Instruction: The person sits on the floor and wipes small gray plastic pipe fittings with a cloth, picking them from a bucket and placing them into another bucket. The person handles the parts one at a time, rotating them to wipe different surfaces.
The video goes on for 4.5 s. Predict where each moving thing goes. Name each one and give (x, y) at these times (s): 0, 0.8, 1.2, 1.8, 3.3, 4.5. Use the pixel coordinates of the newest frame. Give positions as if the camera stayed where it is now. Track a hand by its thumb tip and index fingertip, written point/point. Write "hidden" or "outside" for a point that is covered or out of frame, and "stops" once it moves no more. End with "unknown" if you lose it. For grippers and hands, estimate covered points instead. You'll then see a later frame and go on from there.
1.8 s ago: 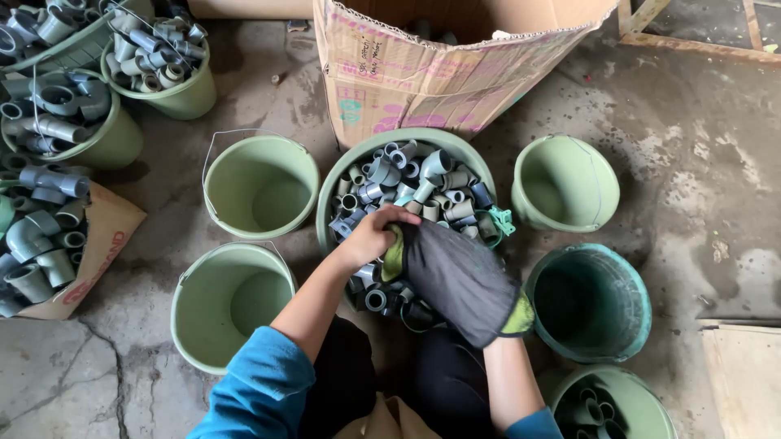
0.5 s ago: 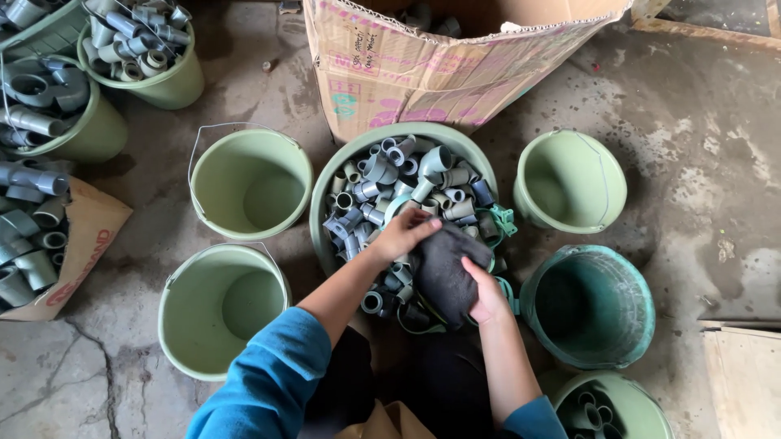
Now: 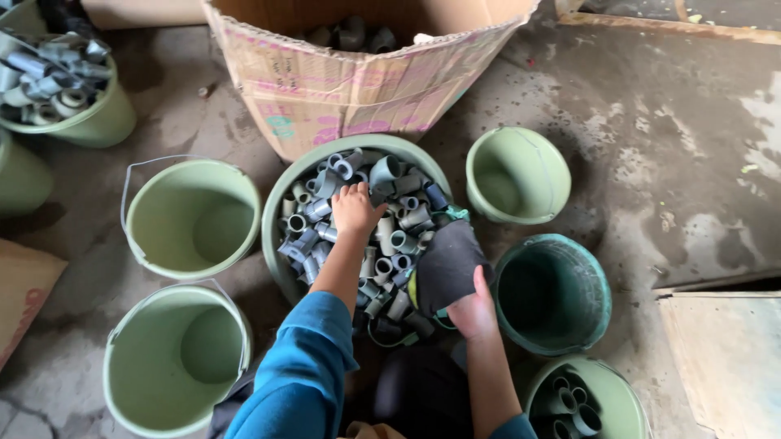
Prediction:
dark gray cloth with green patch: (449, 266) (419, 255) (368, 326) (407, 350) (364, 303) (391, 273)
small gray-green pipe coupling: hidden (380, 272) (352, 306) hidden hidden (389, 304)
left hand: (385, 207)/(366, 192) (394, 289)/(381, 261) (366, 330)/(361, 309) (393, 401)/(385, 335) (361, 299)/(364, 289) (395, 332)/(366, 300)
right hand: (477, 262)/(448, 260) (453, 261)/(409, 249) (380, 330)/(379, 277) (393, 341)/(395, 328) (372, 333)/(348, 309) (411, 294)/(399, 276)

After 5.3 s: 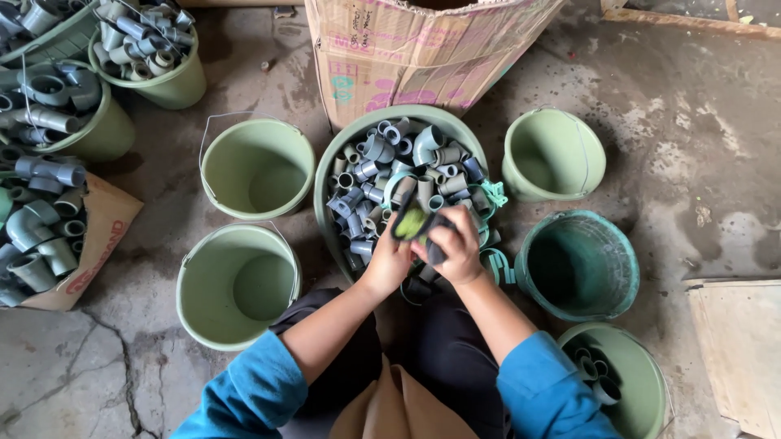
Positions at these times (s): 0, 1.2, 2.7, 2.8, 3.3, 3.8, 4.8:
dark gray cloth with green patch: (421, 229) (447, 218) (441, 223) (443, 211) (455, 231) (432, 248) (427, 226)
small gray-green pipe coupling: hidden (412, 210) (427, 211) (430, 214) (419, 221) (414, 227) (405, 239)
left hand: (409, 231)/(416, 222) (391, 203)/(400, 210) (426, 226)/(420, 200) (413, 226)/(423, 202) (402, 207)/(417, 200) (428, 221)/(413, 214) (401, 219)/(408, 238)
right hand: (410, 241)/(428, 232) (489, 209)/(457, 192) (425, 218)/(429, 204) (419, 222)/(435, 198) (474, 207)/(472, 204) (425, 232)/(445, 228) (441, 250)/(427, 224)

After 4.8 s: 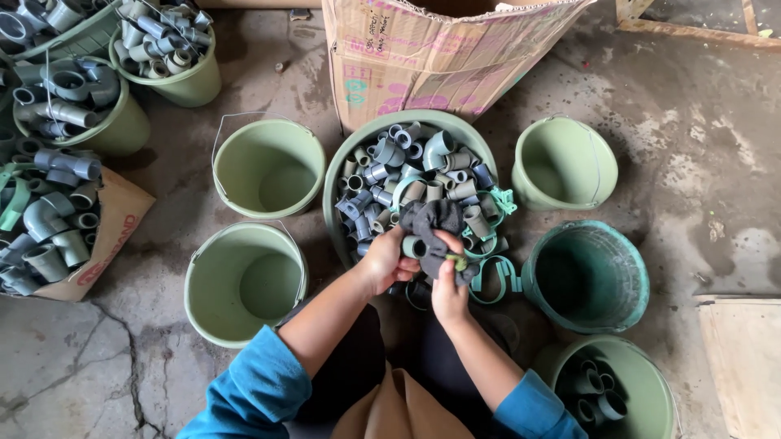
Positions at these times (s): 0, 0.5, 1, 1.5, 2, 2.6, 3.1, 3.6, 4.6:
dark gray cloth with green patch: (437, 234) (459, 242) (451, 238) (478, 256) (551, 333) (548, 327) (535, 304) (449, 231) (424, 260)
small gray-green pipe coupling: (414, 246) (439, 218) (464, 233) (488, 272) (625, 385) (610, 411) hidden hidden hidden
left hand: (411, 226)/(418, 245) (433, 221)/(427, 201) (466, 287)/(446, 200) (469, 289)/(477, 244) (541, 337)/(554, 305) (542, 334)/(547, 301) (529, 316)/(527, 275) (430, 232)/(415, 219) (421, 230)/(408, 238)
right hand: (451, 259)/(437, 232) (504, 226)/(459, 210) (467, 205)/(454, 205) (479, 285)/(495, 245) (617, 391)/(632, 386) (607, 413)/(623, 409) (613, 360)/(621, 367) (500, 220)/(449, 211) (413, 253)/(415, 239)

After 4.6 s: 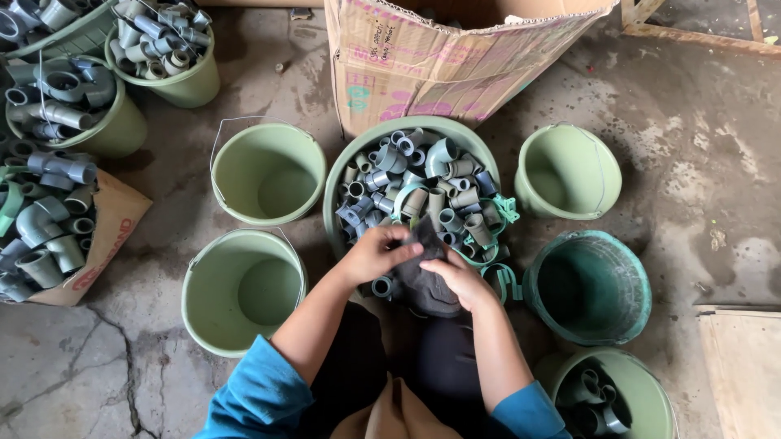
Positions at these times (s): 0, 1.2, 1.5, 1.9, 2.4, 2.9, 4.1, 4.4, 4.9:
dark gray cloth with green patch: (430, 274) (443, 231) (444, 230) (463, 239) (473, 235) (469, 233) (475, 254) (441, 267) (444, 260)
beige-gray pipe coupling: (415, 201) (415, 201) (415, 201) (415, 201) (415, 201) hidden (445, 248) (449, 256) (456, 269)
left hand: (427, 246)/(414, 253) (432, 255)/(425, 220) (429, 249)/(438, 213) (447, 303)/(474, 289) (401, 216)/(401, 196) (421, 201)/(425, 189) (449, 282)/(439, 238) (442, 253)/(437, 234) (440, 255)/(437, 236)
right hand: (418, 267)/(420, 250) (448, 229)/(439, 233) (479, 221)/(430, 219) (510, 225)/(462, 206) (523, 223)/(483, 203) (517, 221)/(478, 200) (530, 243)/(486, 222) (407, 312)/(451, 229) (434, 264)/(444, 224)

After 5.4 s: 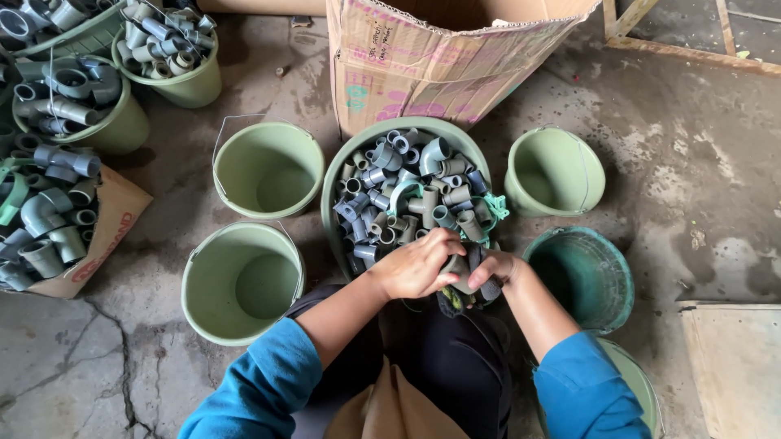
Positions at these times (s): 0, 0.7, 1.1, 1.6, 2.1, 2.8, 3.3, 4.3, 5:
dark gray cloth with green patch: (476, 280) (436, 249) (459, 240) (482, 234) (483, 248) (464, 277) (479, 254) (444, 249) (473, 256)
beige-gray pipe coupling: (455, 271) (440, 254) (431, 245) (461, 239) (434, 246) (434, 261) (430, 253) (428, 244) (456, 233)
left hand: (452, 281)/(462, 251) (415, 237)/(422, 253) (425, 221)/(440, 241) (436, 232)/(443, 235) (424, 222)/(446, 251) (420, 238)/(426, 248) (426, 224)/(448, 260) (443, 259)/(429, 234) (439, 255)/(453, 232)
right hand: (470, 290)/(451, 265) (428, 257)/(418, 255) (411, 272)/(456, 222) (447, 234)/(470, 226) (458, 263)/(488, 226) (442, 278)/(453, 269) (467, 256)/(472, 245) (432, 263)/(444, 226) (525, 212)/(457, 205)

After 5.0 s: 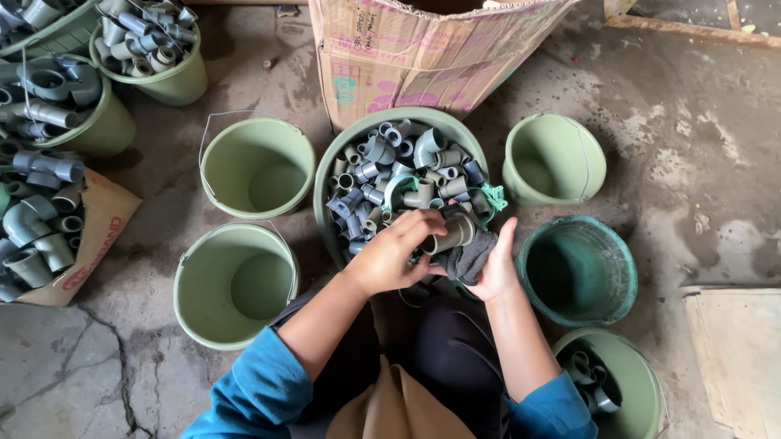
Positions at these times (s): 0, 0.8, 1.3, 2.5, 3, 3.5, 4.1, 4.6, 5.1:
dark gray cloth with green patch: (470, 254) (446, 255) (472, 266) (463, 226) (440, 228) (424, 241) (432, 259) (447, 246) (450, 236)
beige-gray pipe coupling: (449, 233) (417, 246) (453, 241) (435, 226) (423, 204) (412, 225) (432, 217) (419, 231) (427, 227)
left hand: (433, 255)/(447, 231) (409, 218)/(415, 237) (446, 255)/(449, 248) (446, 238)/(435, 225) (417, 220)/(418, 192) (431, 234)/(413, 216) (413, 216)/(412, 207) (397, 216)/(398, 214) (412, 216)/(419, 225)
right hand: (522, 206)/(452, 200) (418, 268)/(438, 249) (460, 216)/(455, 238) (480, 193)/(460, 199) (418, 230)/(463, 188) (412, 251)/(422, 204) (434, 221)/(444, 214) (433, 230)/(444, 229) (458, 210)/(460, 207)

